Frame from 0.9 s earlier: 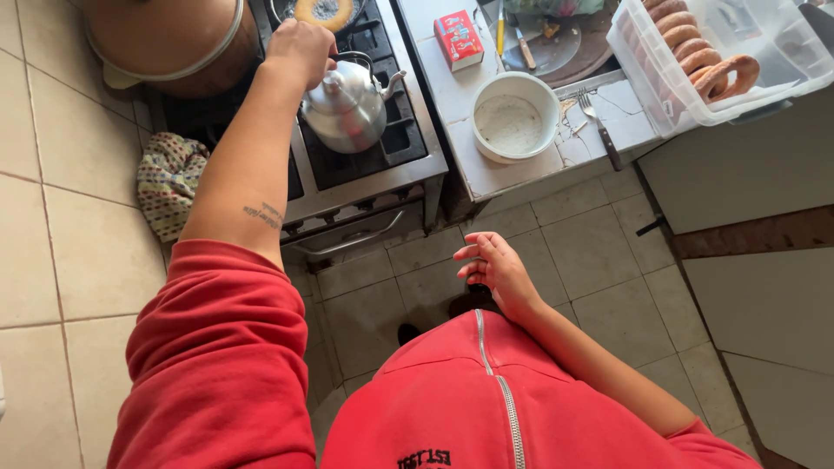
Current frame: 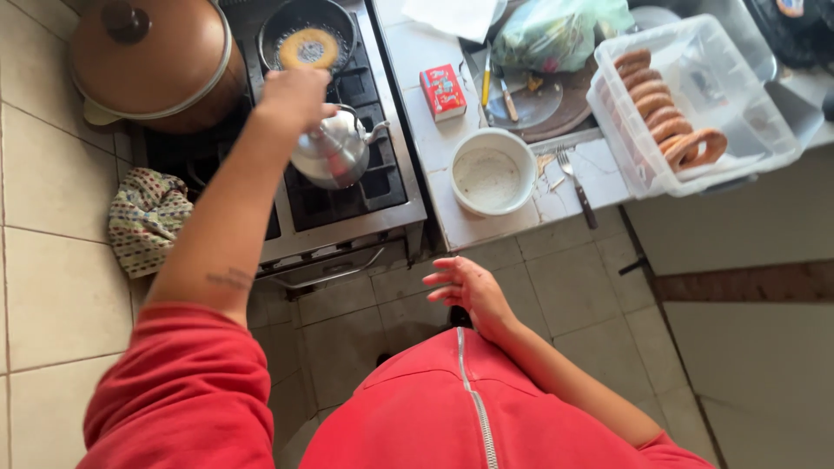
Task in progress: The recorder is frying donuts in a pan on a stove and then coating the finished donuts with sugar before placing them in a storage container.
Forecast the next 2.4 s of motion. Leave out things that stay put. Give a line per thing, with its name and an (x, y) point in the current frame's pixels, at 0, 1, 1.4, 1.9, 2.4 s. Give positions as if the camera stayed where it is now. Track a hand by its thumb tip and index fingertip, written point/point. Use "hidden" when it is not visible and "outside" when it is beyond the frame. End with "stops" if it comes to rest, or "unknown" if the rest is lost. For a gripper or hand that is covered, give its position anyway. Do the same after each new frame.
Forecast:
small black frying pan: (308, 38) (290, 56) stops
left hand: (342, 114)/(332, 90) (384, 248)/(359, 201) (379, 227)/(377, 215) (311, 195)/(329, 199) (295, 195)/(317, 207)
right hand: (459, 259)/(438, 264) (379, 294)/(335, 222) (309, 226)/(308, 228) (268, 201)/(266, 202) (298, 221)/(275, 203)

